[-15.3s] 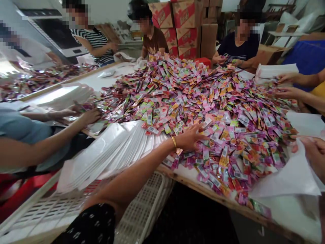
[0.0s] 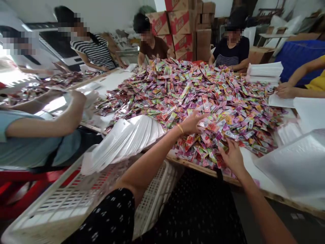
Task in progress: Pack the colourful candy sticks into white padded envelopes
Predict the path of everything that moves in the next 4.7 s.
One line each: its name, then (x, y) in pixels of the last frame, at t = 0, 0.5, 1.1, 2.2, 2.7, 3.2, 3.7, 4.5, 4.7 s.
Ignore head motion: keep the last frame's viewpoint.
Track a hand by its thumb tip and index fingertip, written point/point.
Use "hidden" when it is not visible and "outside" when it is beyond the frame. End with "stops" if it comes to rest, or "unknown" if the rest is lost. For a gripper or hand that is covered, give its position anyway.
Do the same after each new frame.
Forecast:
bunch of colourful candy sticks: hidden hidden hidden (206, 137) (215, 137) (198, 133) (196, 134) (217, 137) (222, 142)
left hand: (202, 133)/(209, 116) (208, 133)/(212, 126) (202, 131)/(197, 129) (217, 143)/(213, 141) (227, 143)/(222, 145) (206, 136)/(205, 138) (204, 139)/(202, 141) (226, 140)/(223, 143) (232, 148)/(227, 145)
right hand: (219, 147)/(225, 139) (211, 132)/(217, 124) (210, 135)/(212, 127) (215, 141)/(216, 142) (228, 137)/(221, 138) (214, 195)/(211, 191) (219, 159)/(223, 149) (232, 145)/(228, 143) (225, 147)/(223, 143)

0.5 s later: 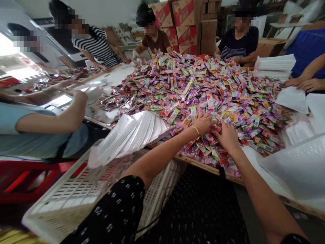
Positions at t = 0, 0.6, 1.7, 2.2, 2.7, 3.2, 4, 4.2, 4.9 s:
bunch of colourful candy sticks: hidden hidden (209, 134) (218, 135) (201, 130) (199, 131) (220, 134) (226, 141) (209, 144)
left hand: (211, 130)/(215, 123) (205, 128)/(200, 125) (220, 141)/(216, 138) (231, 142)/(226, 143) (209, 133)/(208, 136) (207, 136)/(205, 139) (230, 138)/(226, 141) (237, 147)/(231, 144) unknown
right hand: (215, 130)/(221, 121) (213, 132)/(216, 124) (218, 139)/(220, 140) (233, 135)/(225, 135) (216, 192)/(213, 188) (222, 157)/(226, 147) (236, 143)/(232, 141) (228, 145)/(227, 141) (237, 130)/(237, 126)

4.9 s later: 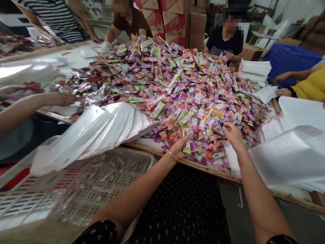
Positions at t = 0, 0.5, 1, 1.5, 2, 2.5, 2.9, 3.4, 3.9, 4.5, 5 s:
white padded envelope: (289, 157) (289, 157) (289, 157) (289, 157) (290, 160) (257, 154) (235, 150) (219, 153) (211, 151) (218, 152) (211, 157)
bunch of colourful candy sticks: (196, 141) (186, 143) (189, 142) (211, 141) (210, 136) (199, 112) (205, 143) (181, 148) (173, 127) (183, 135) (184, 141)
right hand: (222, 127)/(222, 123) (216, 122)/(211, 114) (218, 134)/(218, 135) (217, 135)/(211, 136) (321, 134)/outside unknown

